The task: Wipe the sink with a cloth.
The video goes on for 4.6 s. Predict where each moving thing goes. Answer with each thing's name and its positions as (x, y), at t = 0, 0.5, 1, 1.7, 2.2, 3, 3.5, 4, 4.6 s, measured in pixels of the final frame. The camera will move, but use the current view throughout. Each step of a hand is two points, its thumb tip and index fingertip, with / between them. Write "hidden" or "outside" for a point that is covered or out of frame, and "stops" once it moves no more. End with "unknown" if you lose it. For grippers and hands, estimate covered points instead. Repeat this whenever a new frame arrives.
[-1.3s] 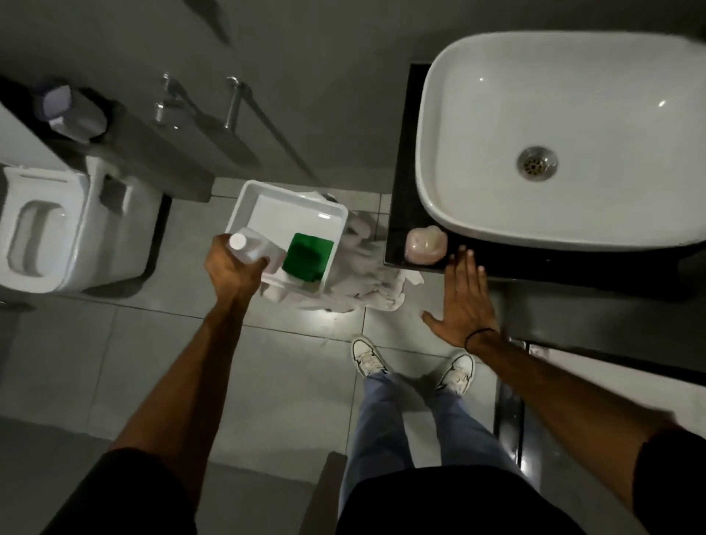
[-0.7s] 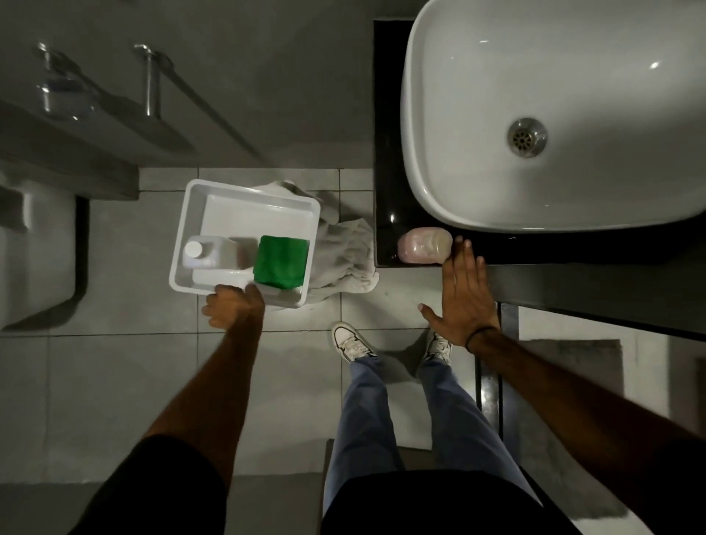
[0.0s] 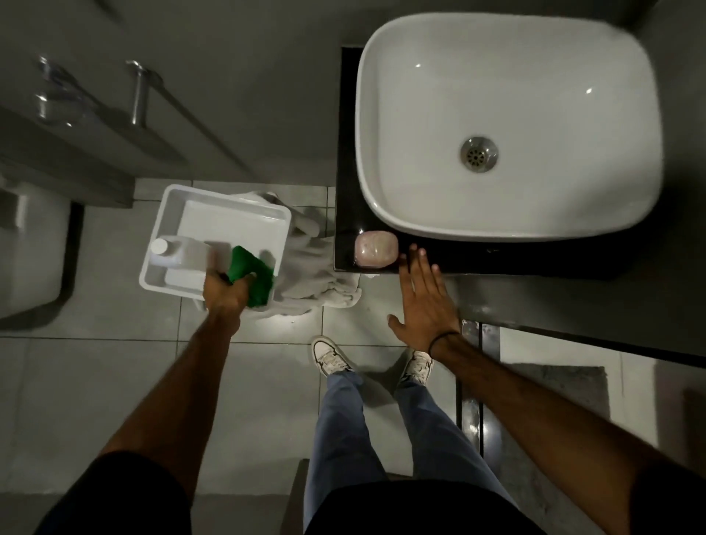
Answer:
green cloth: (252, 275) (439, 320) (615, 285) (490, 269) (345, 255) (578, 265) (555, 281) (410, 357) (307, 316)
pink soap dispenser: (376, 249) (376, 249) (375, 251) (321, 261) (265, 281) (355, 271) (360, 263) (366, 248) (365, 247)
left hand: (255, 278)/(226, 268) (437, 327)/(405, 311) (390, 265)/(387, 239) (345, 277)/(313, 256) (290, 300)/(255, 275) (381, 291)/(346, 271) (382, 283)/(352, 263) (377, 266)/(371, 244) (309, 317)/(293, 302)
right hand: (388, 316)/(407, 258) (450, 318)/(442, 312) (615, 282)/(626, 283) (468, 301)/(497, 254) (351, 282)/(329, 239) (588, 285)/(590, 246) (549, 306)/(558, 268) (424, 358)/(416, 341) (388, 300)/(407, 262)

